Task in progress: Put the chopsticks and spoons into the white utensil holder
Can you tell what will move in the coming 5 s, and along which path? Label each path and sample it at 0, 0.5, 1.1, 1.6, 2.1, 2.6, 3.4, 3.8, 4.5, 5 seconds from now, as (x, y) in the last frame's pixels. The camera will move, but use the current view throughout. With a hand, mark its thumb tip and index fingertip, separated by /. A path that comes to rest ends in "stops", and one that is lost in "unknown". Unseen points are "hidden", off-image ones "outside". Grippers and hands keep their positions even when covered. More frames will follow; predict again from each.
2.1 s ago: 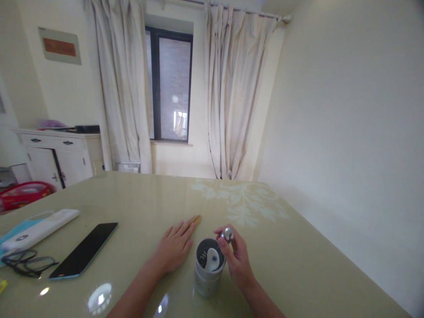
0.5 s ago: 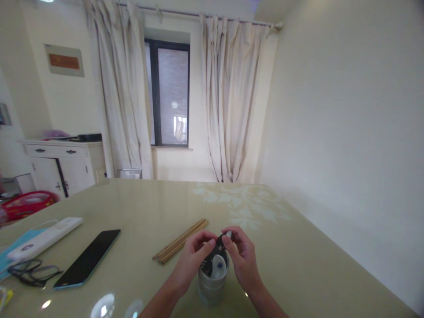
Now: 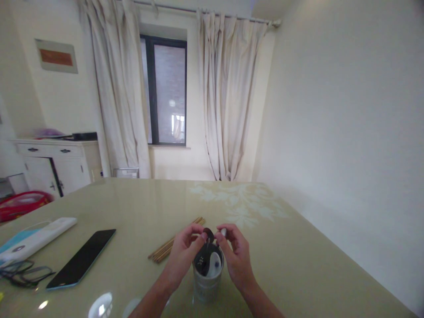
long metal spoon: hidden (161, 231) (169, 232) (180, 231) (185, 235) stops
long metal spoon: (219, 241) (216, 248) (226, 247) (229, 213) (224, 219) (210, 223) (174, 225) (178, 228) (175, 232) (175, 232)
white ceramic spoon: (214, 265) (214, 265) (214, 265) (214, 265) (214, 265) (214, 265) (214, 265) (216, 266) (219, 254) (219, 229)
left hand: (208, 234)/(206, 236) (170, 212)/(168, 214) (169, 228)/(174, 228) (182, 232)/(186, 232) (192, 238)/(195, 241) (188, 228)/(189, 229) (168, 228)/(172, 232) (171, 231)/(175, 234) (208, 241)/(216, 240) (202, 232)/(207, 226)
right hand: (218, 233)/(217, 231) (219, 231)/(218, 228) (244, 217)/(241, 218) (249, 213)/(245, 213) (234, 219)/(233, 221) (225, 222)/(223, 218) (217, 232)/(221, 235) (215, 249)/(215, 247) (219, 242)/(214, 244) (233, 217)/(235, 224)

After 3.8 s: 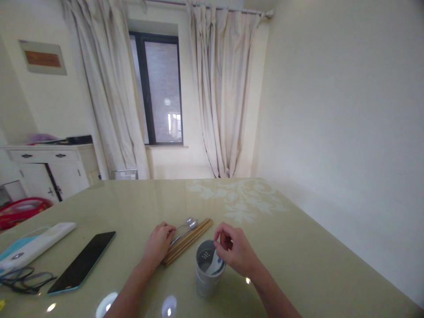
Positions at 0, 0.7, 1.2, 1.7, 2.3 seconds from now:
white ceramic spoon: (215, 262) (217, 251) (218, 226) (171, 219) (174, 221)
left hand: (172, 230)/(176, 232) (208, 238)/(216, 236) (202, 230)/(206, 223) (165, 217)/(165, 218) (165, 223)/(166, 222)
right hand: (215, 245)/(215, 244) (218, 238)/(214, 241) (231, 213)/(234, 220) (223, 218)/(224, 221) (227, 215)/(223, 224)

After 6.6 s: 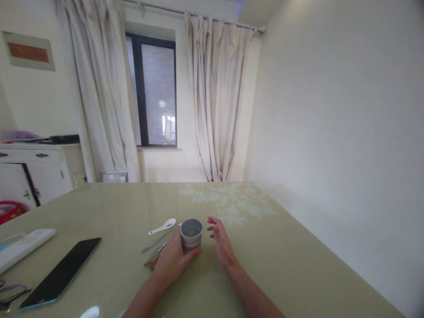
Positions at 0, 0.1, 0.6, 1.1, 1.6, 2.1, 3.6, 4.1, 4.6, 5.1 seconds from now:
white utensil holder: (191, 238) (195, 238) (221, 230) (214, 238) (206, 260) (211, 269) stops
wooden chopstick: hidden hidden hidden hidden (192, 228) (207, 232) (204, 241) stops
wooden chopstick: hidden hidden hidden hidden hidden hidden (227, 217) (213, 233) (204, 238) (204, 238)
wooden chopstick: hidden hidden hidden hidden hidden hidden hidden hidden (203, 237) (243, 217)
left hand: (197, 248)/(191, 225) (200, 250)/(197, 229) (179, 244)/(180, 245) (180, 247)/(180, 249) (188, 234)/(189, 233) (198, 244)/(199, 227) (183, 236)/(187, 238) (178, 244)/(179, 246) (199, 243)/(198, 249) (172, 241)/(172, 245)
right hand: (216, 226)/(207, 219) (202, 243)/(205, 217) (213, 233)/(222, 214) (207, 248)/(211, 225) (209, 277)/(199, 239) (211, 223)/(204, 231) (230, 211)/(226, 216) (213, 225)/(209, 230) (203, 234)/(202, 241) (251, 209)/(247, 206)

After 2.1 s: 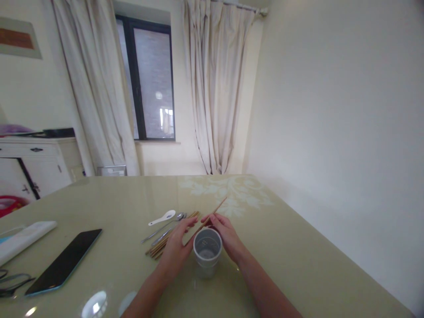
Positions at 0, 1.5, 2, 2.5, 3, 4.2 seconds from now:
wooden chopstick: (206, 222) (203, 231) stops
wooden chopstick: hidden (225, 208) (212, 223) (203, 228) stops
wooden chopstick: hidden hidden hidden (202, 227) (241, 207) (208, 228)
left hand: (197, 234)/(198, 218) (182, 226)/(187, 228) (177, 234)/(179, 236) (198, 233)/(197, 238) (172, 232)/(172, 236) (191, 224)/(204, 235)
right hand: (209, 214)/(203, 222) (229, 202)/(224, 207) (211, 216)/(207, 221) (202, 224)/(201, 231) (249, 199)/(246, 197) (258, 197)/(253, 196)

